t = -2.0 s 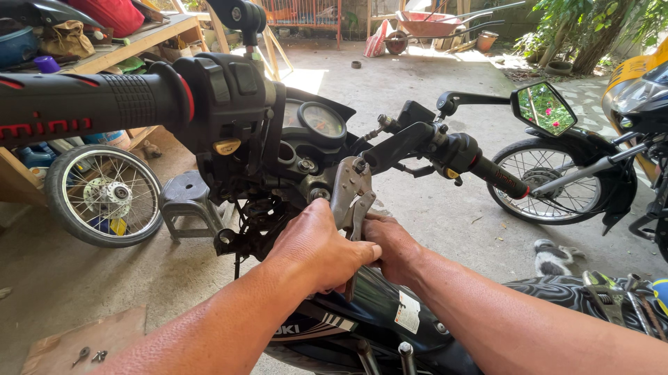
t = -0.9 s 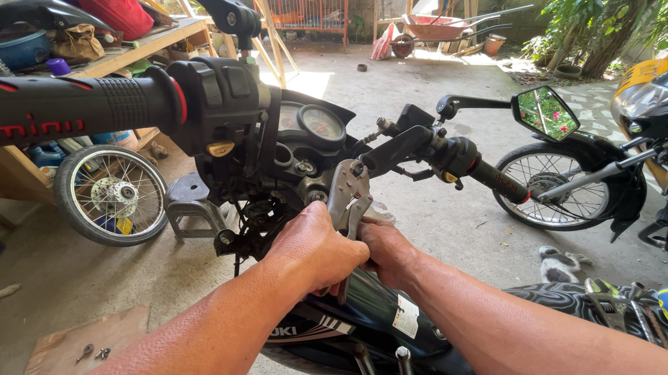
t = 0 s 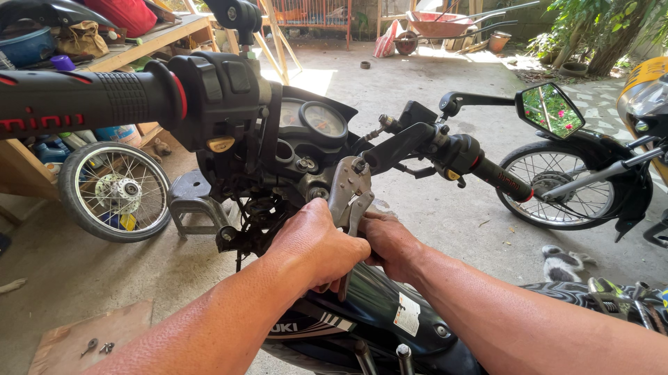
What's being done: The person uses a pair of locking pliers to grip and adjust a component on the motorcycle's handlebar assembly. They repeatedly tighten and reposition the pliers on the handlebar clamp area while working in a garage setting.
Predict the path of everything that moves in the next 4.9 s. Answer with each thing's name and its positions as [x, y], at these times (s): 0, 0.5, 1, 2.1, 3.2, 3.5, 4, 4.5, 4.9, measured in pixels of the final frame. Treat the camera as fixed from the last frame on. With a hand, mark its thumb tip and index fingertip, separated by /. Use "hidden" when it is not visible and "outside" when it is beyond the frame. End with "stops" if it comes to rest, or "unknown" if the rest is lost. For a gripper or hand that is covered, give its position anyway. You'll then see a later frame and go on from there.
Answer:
metal locking pliers: [348, 211] [349, 212] [348, 212] [346, 210] [346, 212] [343, 215] [340, 217] [333, 221] [333, 222]
left hand: [361, 256]/[333, 242] [360, 255]/[334, 239] [358, 254]/[336, 235] [360, 253]/[338, 233] [370, 245]/[357, 237] [362, 248]/[353, 240] [362, 247]/[352, 255] [358, 252]/[351, 260] [358, 258]/[344, 258]
right hand: [354, 223]/[336, 226] [352, 221]/[336, 225] [353, 218]/[337, 226] [350, 219]/[337, 229] [356, 215]/[343, 221] [353, 215]/[343, 220] [354, 222]/[338, 225] [346, 224]/[336, 228] [344, 209]/[333, 214]

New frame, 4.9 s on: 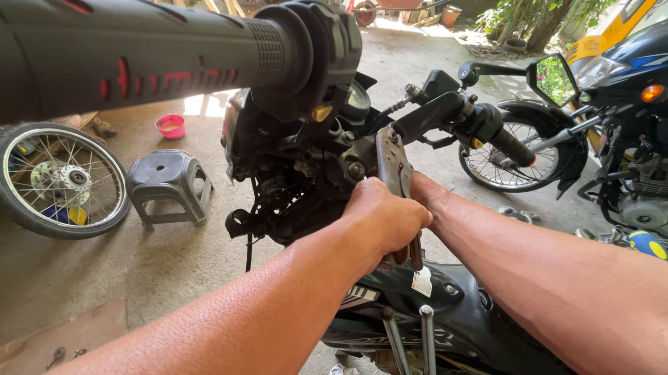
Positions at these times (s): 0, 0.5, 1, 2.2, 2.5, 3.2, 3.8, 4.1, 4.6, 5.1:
small dark open-end wrench: hidden hidden hidden [404, 184] [402, 188] hidden hidden hidden hidden [400, 198]
left hand: [430, 217]/[406, 219] [425, 215]/[414, 218] [429, 212]/[420, 219] [429, 213]/[414, 212] [426, 214]/[415, 213] [428, 194]/[409, 200] [427, 183]/[415, 215] [424, 188]/[413, 217] [418, 183]/[411, 198] [414, 185]/[413, 193]
right hand: [374, 177]/[362, 182] [369, 176]/[358, 182] [371, 170]/[358, 177] [381, 166]/[373, 163] [380, 172]/[370, 165] [384, 181]/[380, 198] [392, 188]/[372, 212] [402, 191]/[384, 210] [378, 198]/[377, 207] [393, 180]/[378, 188]

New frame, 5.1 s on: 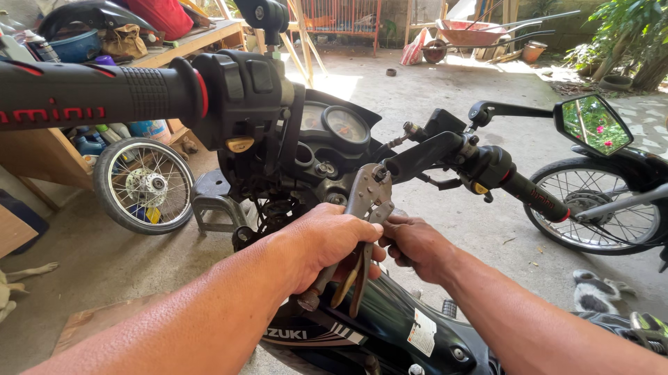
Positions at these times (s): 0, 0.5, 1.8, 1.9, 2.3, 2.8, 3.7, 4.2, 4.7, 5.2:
small dark open-end wrench: [388, 242] [399, 226] [395, 258] [400, 251] [413, 229] [409, 220] [405, 243] [404, 240] [403, 238] [401, 235]
right hand: [382, 222]/[367, 228] [384, 213]/[378, 225] [380, 234]/[367, 238] [380, 226]/[372, 233] [390, 219]/[389, 230] [382, 205]/[379, 217] [382, 224]/[376, 230] [369, 241]/[359, 232] [375, 233]/[365, 227] [377, 217]/[370, 221]

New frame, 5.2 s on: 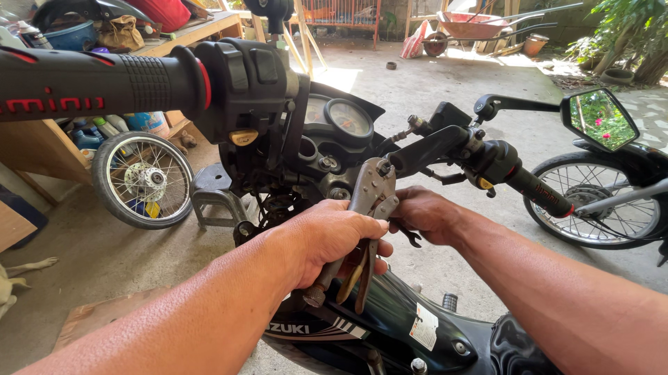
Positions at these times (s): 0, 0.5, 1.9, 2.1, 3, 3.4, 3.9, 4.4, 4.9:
metal locking pliers: [365, 221] [366, 220] [367, 222] [366, 222] [367, 222] [367, 220] [367, 222] [367, 221] [356, 211]
small dark open-end wrench: [404, 229] hidden hidden hidden [396, 240] [397, 242] [392, 258] [389, 255] [400, 234]
left hand: [384, 226]/[386, 230] [383, 227]/[388, 231] [381, 228]/[386, 230] [382, 229]/[387, 232] [382, 228]/[385, 229] [381, 227]/[386, 229] [384, 228]/[389, 231] [387, 223]/[390, 235] [423, 203]/[417, 188]
right hand: [379, 211]/[372, 215] [377, 222]/[361, 219] [374, 213]/[361, 217] [370, 218]/[355, 216] [376, 209]/[363, 211] [384, 215]/[370, 212] [377, 215]/[362, 218] [380, 219]/[364, 219] [383, 214]/[373, 208]

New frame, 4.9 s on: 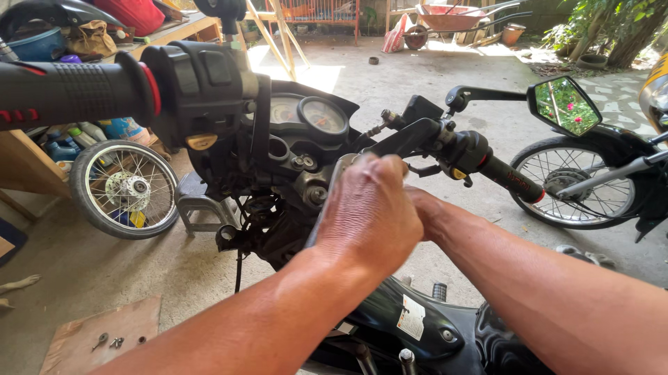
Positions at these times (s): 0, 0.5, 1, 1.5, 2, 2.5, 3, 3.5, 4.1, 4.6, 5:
small dark open-end wrench: [380, 228] [390, 208] [379, 197] [378, 199] [387, 209] [384, 208] [378, 204] [369, 242] [366, 235] [378, 223] [384, 207]
left hand: [392, 197]/[388, 182] [392, 219]/[387, 227] [412, 213]/[402, 205] [382, 183]/[359, 157] [365, 203]/[356, 152] [365, 202]/[357, 151] [367, 194]/[358, 158] [361, 200]/[357, 161] [367, 181]/[358, 169] stops
right hand: [361, 210]/[351, 204] [365, 204]/[356, 194] [377, 203]/[363, 195] [366, 203]/[360, 196] [368, 202]/[359, 194] [363, 200]/[355, 192] [365, 197]/[357, 191] [355, 215]/[348, 206] [356, 215]/[347, 213] [358, 208]/[351, 202] [363, 199]/[354, 194]

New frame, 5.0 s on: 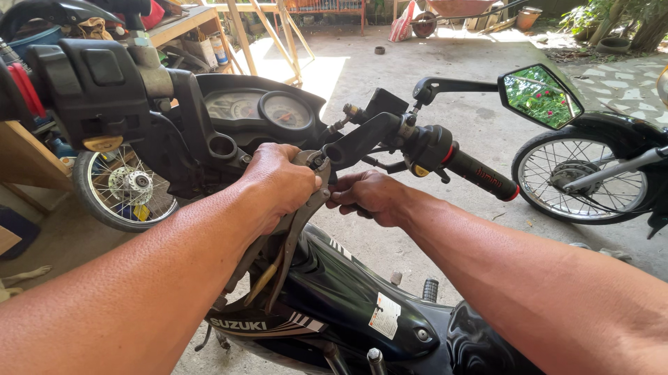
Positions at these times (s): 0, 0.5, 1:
small dark open-end wrench: [355, 207] [351, 219] [332, 242]
right hand: [333, 199]/[326, 194] [331, 202]/[326, 198] [321, 217]/[311, 212]

